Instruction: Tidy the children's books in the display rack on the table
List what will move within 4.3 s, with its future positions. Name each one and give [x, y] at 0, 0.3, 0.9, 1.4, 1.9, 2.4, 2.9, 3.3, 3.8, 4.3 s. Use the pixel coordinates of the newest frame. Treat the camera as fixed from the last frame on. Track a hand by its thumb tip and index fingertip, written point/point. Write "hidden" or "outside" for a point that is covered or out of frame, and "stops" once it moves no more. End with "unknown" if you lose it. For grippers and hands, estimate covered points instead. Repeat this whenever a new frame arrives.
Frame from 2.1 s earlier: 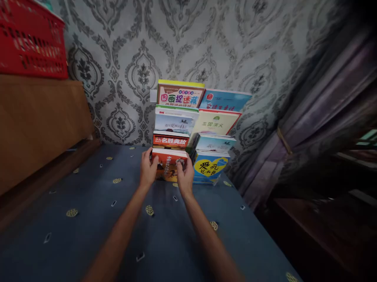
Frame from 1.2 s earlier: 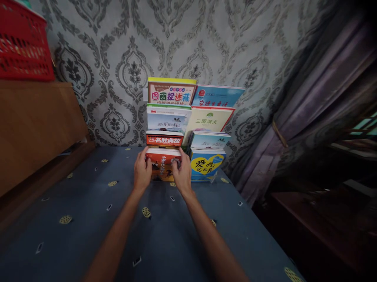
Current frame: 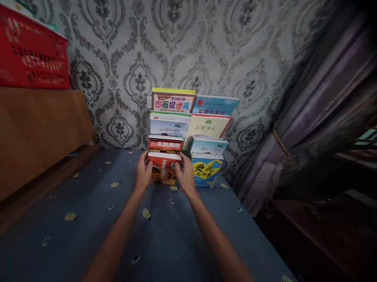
left hand: [150, 161]/[149, 150] [149, 161]/[147, 151] [190, 189]/[192, 174] [173, 173]/[177, 167] [167, 198]/[172, 198] [168, 202]/[174, 201] [158, 202]/[164, 199] [104, 185]/[105, 180] [131, 206]/[133, 201] [121, 225]/[123, 216]
right hand: [178, 163]/[178, 152] [178, 165]/[184, 153] [213, 181]/[212, 172] [201, 192]/[196, 184] [185, 200]/[178, 197] [184, 200]/[178, 198] [185, 200]/[178, 199] [184, 199]/[179, 198] [185, 200]/[179, 198] [189, 204]/[183, 201]

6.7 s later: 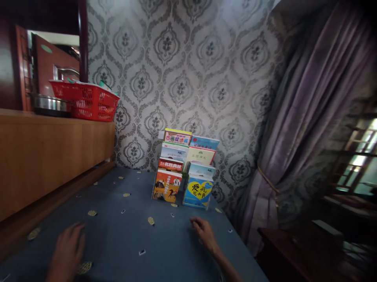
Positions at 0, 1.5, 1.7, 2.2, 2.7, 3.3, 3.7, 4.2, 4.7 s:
right hand: [192, 221]/[189, 222] [191, 136]/[188, 133] [192, 136]/[189, 134] [192, 136]/[189, 135] [195, 136]/[190, 134] [187, 147]/[188, 146] stops

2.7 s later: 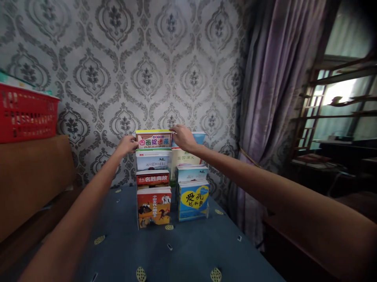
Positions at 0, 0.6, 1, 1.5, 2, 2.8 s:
right hand: [174, 135]/[168, 133] [168, 151]/[169, 150] [168, 150]/[169, 149] [166, 150]/[168, 150] [167, 149]/[167, 149] [164, 149]/[165, 149]

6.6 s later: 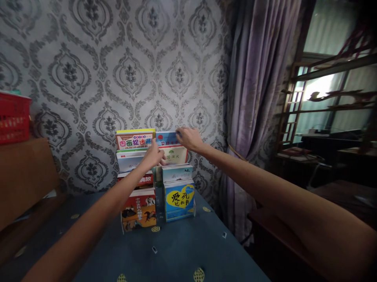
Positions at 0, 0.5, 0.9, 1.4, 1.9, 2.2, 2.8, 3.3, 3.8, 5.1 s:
left hand: [164, 152]/[159, 138] [158, 147]/[158, 133] [155, 144]/[156, 130] [99, 170]/[97, 161] [86, 241]/[88, 236] [90, 241]/[93, 237] [91, 242]/[95, 238] [91, 244]/[94, 239] [89, 240]/[90, 235] [154, 138]/[160, 136]
right hand: [177, 134]/[176, 133] [178, 136]/[176, 134] [178, 135]/[176, 133] [175, 137]/[172, 133] [158, 176]/[150, 175] [156, 138]/[156, 129] [155, 136]/[158, 135] [155, 137]/[156, 135] [171, 136]/[174, 131] [190, 137]/[183, 131]

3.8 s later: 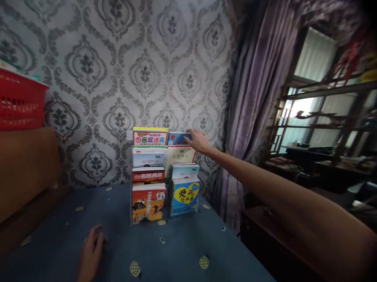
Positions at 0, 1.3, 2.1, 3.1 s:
left hand: [107, 228]/[103, 225] [170, 137]/[175, 135] [170, 132]/[173, 132] [114, 165]/[117, 159]
right hand: [185, 137]/[186, 132] [201, 139]/[194, 133] [198, 137]/[190, 132] [204, 156]/[196, 149]

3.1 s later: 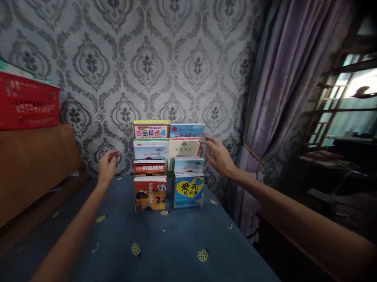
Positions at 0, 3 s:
left hand: [115, 157]/[119, 152] [171, 145]/[170, 137]

